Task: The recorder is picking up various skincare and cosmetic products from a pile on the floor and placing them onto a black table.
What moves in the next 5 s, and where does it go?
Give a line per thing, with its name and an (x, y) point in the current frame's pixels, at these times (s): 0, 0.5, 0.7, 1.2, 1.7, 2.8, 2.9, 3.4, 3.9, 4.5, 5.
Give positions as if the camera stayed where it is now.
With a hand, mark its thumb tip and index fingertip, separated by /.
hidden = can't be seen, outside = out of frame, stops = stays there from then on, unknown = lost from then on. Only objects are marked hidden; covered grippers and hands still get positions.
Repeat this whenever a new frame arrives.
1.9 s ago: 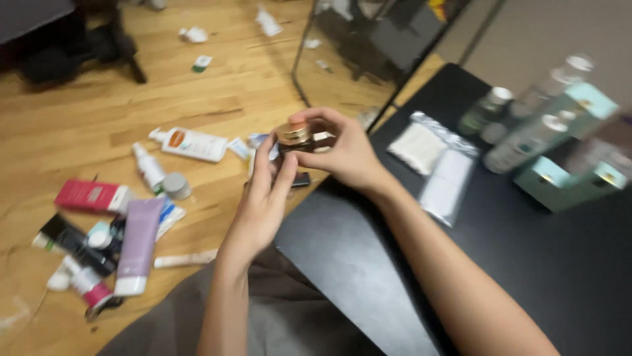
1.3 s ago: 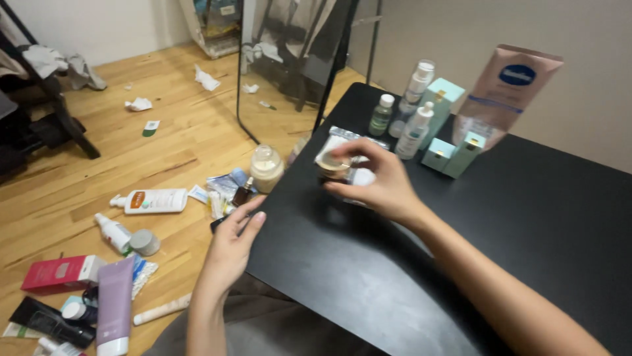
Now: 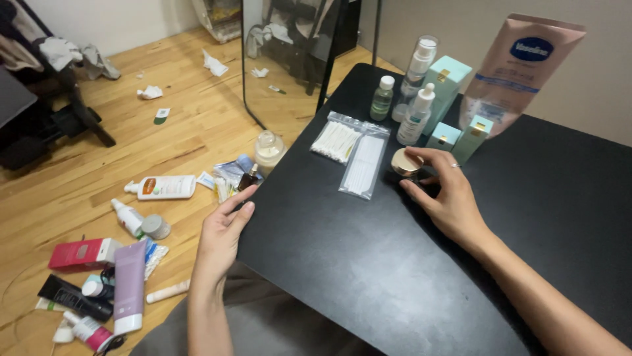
cotton swab bag with yellow label: (223, 189) (223, 189) (223, 189) (223, 189) (223, 189) (218, 158) (222, 152) (228, 140) (293, 113) (319, 127) (341, 138)
left hand: (251, 205)/(257, 186) (247, 202)/(252, 185) (210, 223)/(229, 211) (176, 233)/(177, 227) (209, 205)/(204, 196) (206, 162)/(210, 166) (207, 158)/(212, 161) (212, 152)/(219, 152) (274, 122)/(273, 120) (291, 124)/(286, 126) (146, 222)/(162, 217)
right hand: (402, 185)/(407, 151) (323, 214)/(314, 198) (257, 203)/(250, 191) (228, 172)/(232, 164) (226, 168)/(231, 165) (227, 156)/(233, 145) (230, 150)/(233, 136) (236, 140)/(240, 146) (305, 92)/(307, 82) (317, 92)/(316, 78) (230, 157)/(218, 162)

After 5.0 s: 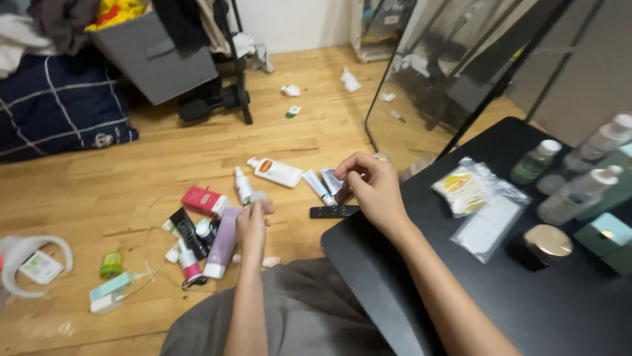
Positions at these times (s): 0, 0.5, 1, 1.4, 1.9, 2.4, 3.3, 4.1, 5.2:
clear bag of white cotton swabs: hidden hidden hidden (241, 211) (233, 195) (279, 170) (307, 175) (303, 177) (404, 128)
left hand: (257, 201)/(269, 201) (249, 235)/(246, 220) (248, 226)/(248, 220) (245, 213)/(240, 209) (223, 197)/(220, 196) (253, 189)/(260, 189) (278, 192)/(291, 180) (288, 196)/(287, 192) (375, 145)/(367, 130)
right hand: (351, 174)/(340, 174) (325, 202)/(320, 201) (324, 200)/(318, 199) (324, 201)/(317, 200) (322, 201)/(314, 199) (314, 189)/(311, 185) (317, 185)/(325, 184) (319, 187)/(324, 185) (431, 151)/(435, 161)

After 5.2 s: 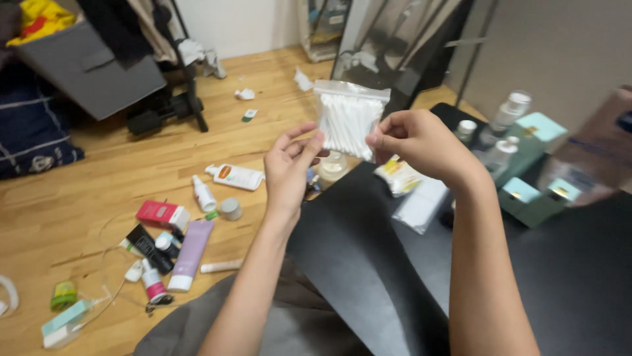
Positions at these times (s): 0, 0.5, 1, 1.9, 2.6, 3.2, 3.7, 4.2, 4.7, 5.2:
clear bag of white cotton swabs: (349, 121) (420, 143) (423, 167) (430, 168) stops
white jar with grey lid and red label: (230, 209) (230, 209) (230, 209) (230, 209) (230, 209) (227, 208) (223, 202) (213, 173) (238, 138) (363, 154)
left hand: (321, 138)/(314, 125) (390, 142)/(388, 136) (403, 160)/(400, 153) (293, 159)/(295, 152) (223, 204)/(214, 195) (235, 216)/(215, 205) (230, 206)/(213, 204) (219, 176)/(201, 171) (239, 148)/(212, 128) (338, 150)/(365, 156)
right hand: (368, 139)/(375, 147) (432, 165)/(447, 178) (437, 185)/(452, 193) (434, 141)/(451, 163) (247, 170)/(261, 172) (246, 186)/(253, 188) (243, 185)/(251, 188) (227, 175)/(233, 173) (244, 146)/(253, 140) (378, 179)/(388, 160)

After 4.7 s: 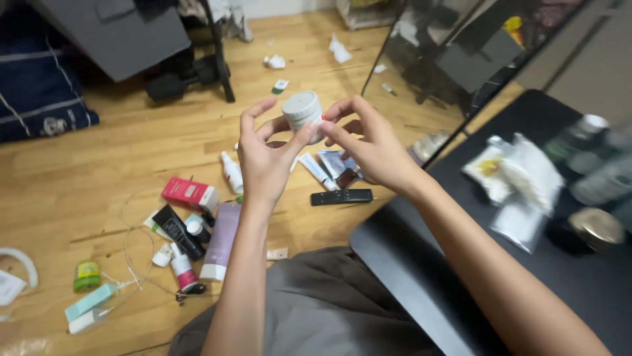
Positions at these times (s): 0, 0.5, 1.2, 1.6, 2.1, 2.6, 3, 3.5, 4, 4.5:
white jar with grey lid and red label: (304, 117) (510, 163) outside outside outside outside outside outside outside outside
left hand: (311, 131)/(275, 101) (465, 151)/(491, 159) outside (595, 203)/(601, 203) (607, 214)/(604, 212) (611, 217)/(607, 217) (612, 216)/(608, 216) (618, 218)/(613, 218) stops
right hand: (324, 131)/(330, 123) (528, 197)/(532, 170) outside outside outside outside outside outside outside outside

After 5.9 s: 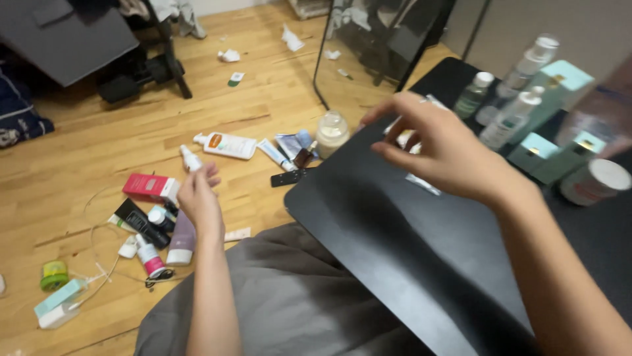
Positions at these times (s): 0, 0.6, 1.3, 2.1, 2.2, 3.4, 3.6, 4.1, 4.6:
white tube with blue stripe: (275, 155) (275, 155) (275, 155) (274, 154) (273, 155) (297, 87) (349, 66) (533, 68) (559, 45)
left hand: (201, 167)/(211, 163) (248, 182)/(252, 184) (279, 156)/(260, 154) (279, 163)/(272, 169) (278, 165)/(270, 172) (295, 131)/(284, 120) (344, 115)/(331, 101) (526, 142)/(506, 118) (560, 92)/(554, 70)
right hand: (376, 151)/(371, 122) (292, 125)/(292, 118) (285, 134)/(288, 133) (285, 131)/(289, 130) (284, 132)/(288, 131) (301, 121)/(296, 117) (354, 108)/(348, 97) (536, 114)/(537, 100) (596, 71)/(583, 63)

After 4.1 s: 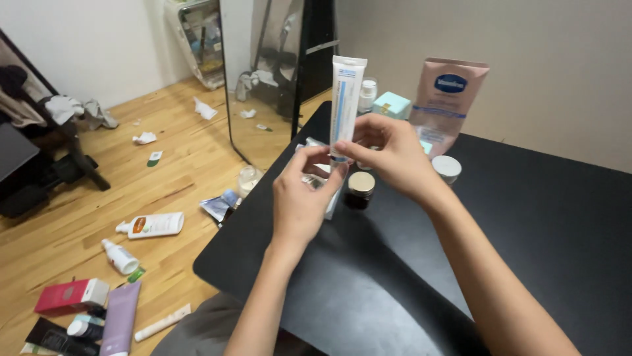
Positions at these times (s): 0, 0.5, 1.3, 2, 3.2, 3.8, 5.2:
white tube with blue stripe: (345, 109) (360, 88) (330, 103) (327, 103) (326, 117) stops
left hand: (344, 167)/(329, 152) (361, 124)/(355, 109) (333, 127)/(326, 117) (328, 131)/(321, 114) (163, 279)/(163, 269) (140, 296)/(151, 284) (125, 332)/(89, 334)
right hand: (341, 146)/(343, 135) (366, 108)/(363, 103) (401, 78)/(393, 73) (400, 76)/(394, 69) (235, 195)/(227, 191) (184, 214)/(178, 214) (178, 229)/(184, 225)

